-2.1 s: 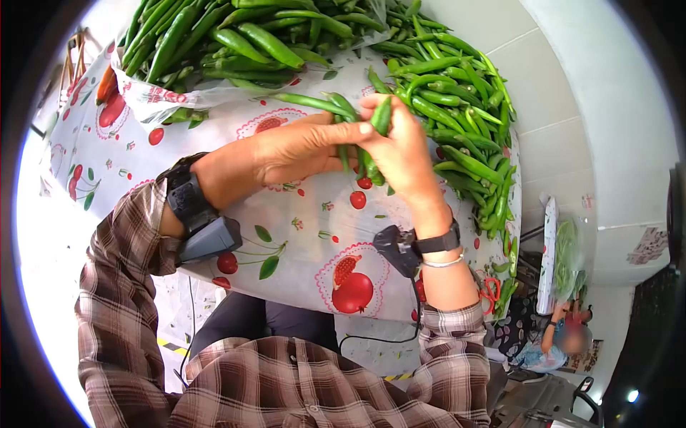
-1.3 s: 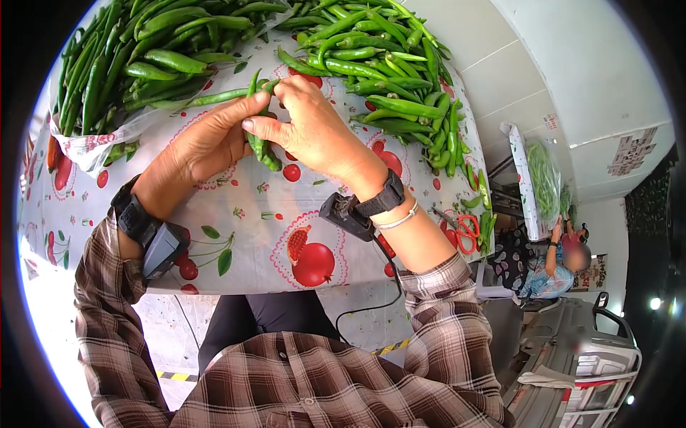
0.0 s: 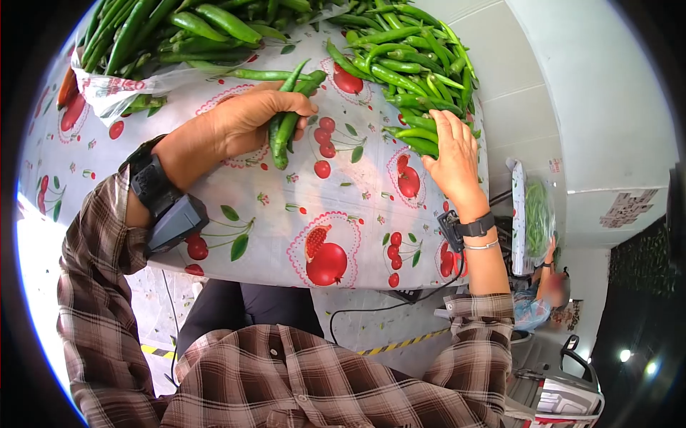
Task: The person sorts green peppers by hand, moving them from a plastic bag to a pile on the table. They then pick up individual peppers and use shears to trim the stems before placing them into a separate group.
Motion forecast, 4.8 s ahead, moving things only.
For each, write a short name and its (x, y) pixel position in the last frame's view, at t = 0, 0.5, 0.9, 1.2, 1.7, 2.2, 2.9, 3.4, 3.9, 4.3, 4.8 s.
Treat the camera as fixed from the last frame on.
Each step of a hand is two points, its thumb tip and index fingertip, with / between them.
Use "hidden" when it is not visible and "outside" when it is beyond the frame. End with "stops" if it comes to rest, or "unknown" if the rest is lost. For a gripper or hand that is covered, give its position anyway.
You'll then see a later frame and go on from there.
bunch of green peppers: (287, 116) (289, 116) (288, 116) (289, 113) (300, 110) (306, 105) (311, 101) (303, 104) (302, 104) (302, 102) (298, 110)
small bunch of green peppers: (420, 134) (417, 135) (406, 97) (340, 89) (334, 99) (333, 99) (335, 95) (329, 100) (331, 104) (331, 104) hidden
left hand: (313, 108)/(316, 100) (315, 109)/(313, 102) (313, 105)/(314, 103) (307, 97)/(320, 96) (305, 94)/(318, 92) (297, 91)/(310, 92) (308, 79)/(331, 83) (313, 74)/(336, 93) (311, 70)/(333, 94) (310, 69)/(332, 91) (314, 78)/(327, 95)
right hand: (428, 157)/(435, 111) (423, 151)/(425, 119) (382, 109)/(392, 88) (331, 89)/(330, 69) (346, 95)/(332, 75) (348, 96)/(334, 76) (352, 93)/(337, 72) (335, 101)/(330, 77) (335, 102)/(346, 74) (343, 99)/(358, 85) (321, 113)/(324, 110)

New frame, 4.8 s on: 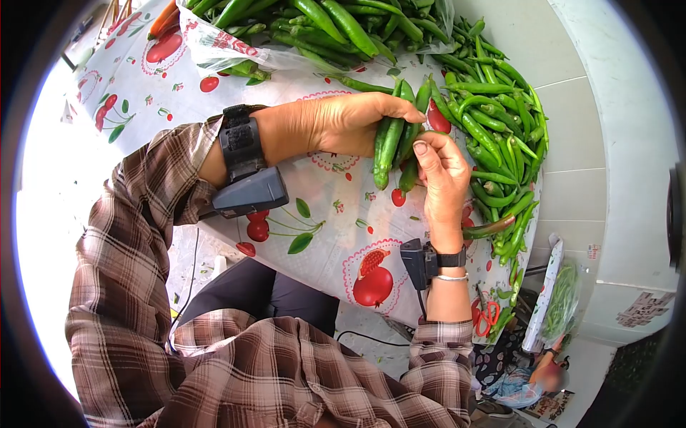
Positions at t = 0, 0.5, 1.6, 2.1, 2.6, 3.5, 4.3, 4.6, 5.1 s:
left hand: (422, 113)/(428, 132) (423, 124)/(426, 139) (417, 111)/(416, 113) stops
right hand: (417, 146)/(420, 144) (431, 143)/(426, 144) (405, 153)/(421, 141) (411, 149)/(424, 146) (414, 148)/(424, 144) (419, 148)/(428, 147) (446, 140)/(443, 140) (441, 141)/(444, 136) (426, 142)/(437, 122)

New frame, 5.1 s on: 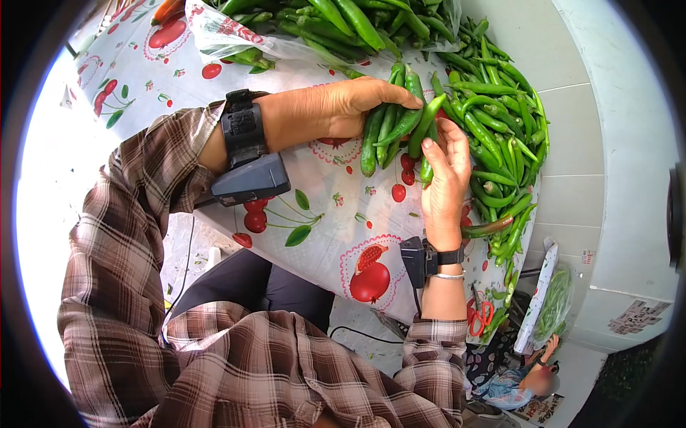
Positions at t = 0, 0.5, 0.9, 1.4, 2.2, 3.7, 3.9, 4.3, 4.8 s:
bunch of green peppers: (397, 124) (396, 128) (397, 136) (394, 139) (393, 139) outside outside outside outside
left hand: (421, 101)/(423, 110) (424, 107)/(426, 112) (432, 127)/(437, 116) (429, 135)/(430, 116) (425, 133)/(432, 122) outside outside outside unknown
right hand: (429, 139)/(441, 119) (441, 136)/(437, 106) (436, 135)/(436, 98) (440, 147)/(440, 99) (432, 136)/(431, 105) (447, 138)/(430, 115) (444, 140)/(427, 115) (438, 138)/(422, 117) (439, 140)/(422, 118)

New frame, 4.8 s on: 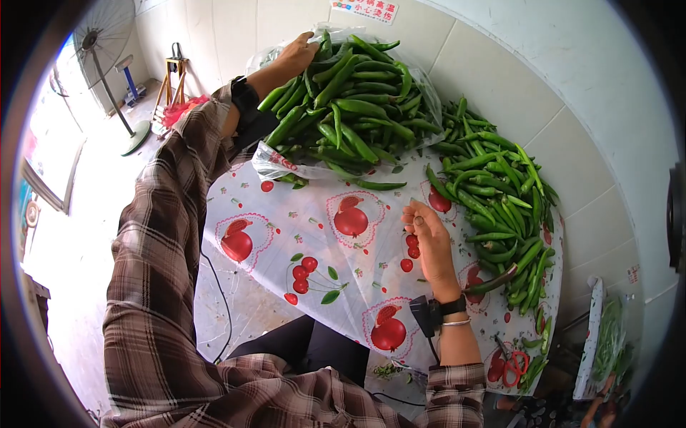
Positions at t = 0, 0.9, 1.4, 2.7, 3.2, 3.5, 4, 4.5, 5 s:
handful of green peppers: hidden hidden hidden (493, 205) (463, 174) (448, 181) (464, 182) (482, 189) (478, 192)
left hand: (319, 42)/(310, 33) (366, 131)/(370, 125) (383, 193)/(392, 184) (486, 277)/(497, 278) (448, 177)/(456, 163) (426, 185)/(434, 176) (447, 186)/(455, 176) (476, 196)/(491, 178) (457, 207)/(494, 187)
right hand: (419, 217)/(411, 205) (436, 212)/(421, 209) (440, 212)/(424, 211) (414, 229)/(412, 220) (419, 222)/(412, 219) stops

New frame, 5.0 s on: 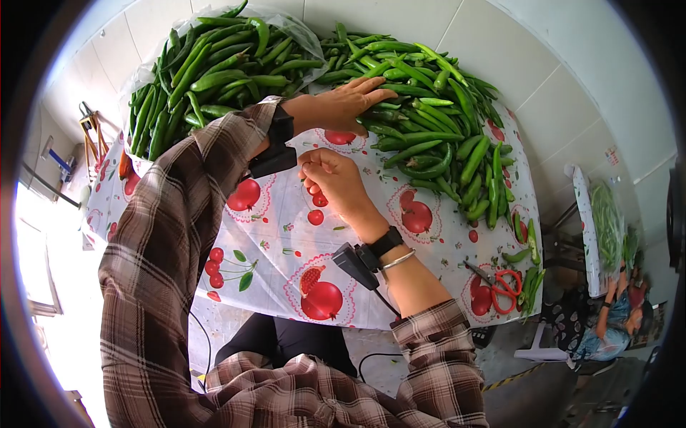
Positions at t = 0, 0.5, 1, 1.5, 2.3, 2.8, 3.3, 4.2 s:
handful of green peppers: (381, 107) (385, 105) (383, 106) (356, 104) (164, 74) (150, 76) (161, 81) (157, 82)
left hand: (362, 132)/(396, 95) (365, 129)/(398, 84) (362, 129)/(396, 89) (342, 133)/(361, 87) (166, 104)/(151, 64) (147, 104)/(139, 72) (163, 105)/(140, 76) (164, 117)/(139, 78)

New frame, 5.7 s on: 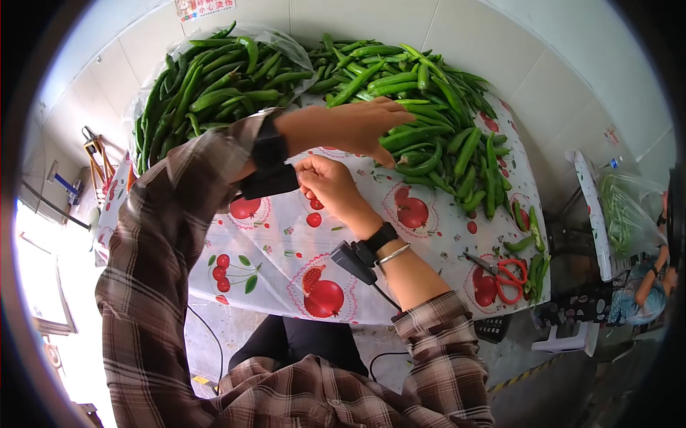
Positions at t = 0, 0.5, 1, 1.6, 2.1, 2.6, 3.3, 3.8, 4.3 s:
large handful of green peppers: (416, 131) (426, 133) (423, 140) (412, 143) (341, 84) (153, 100) (194, 59) stops
left hand: (387, 159)/(409, 118) (406, 163)/(426, 108) (404, 169)/(415, 123) (387, 166)/(396, 132) (323, 117)/(319, 76) (161, 119)/(159, 104) (192, 70)/(174, 45) (199, 79)/(179, 47) (196, 89)/(174, 50)
right hand: (301, 176)/(296, 174) (301, 182)/(307, 188) (302, 178)/(304, 187) (306, 175)/(307, 178) (301, 174)/(294, 174) stops

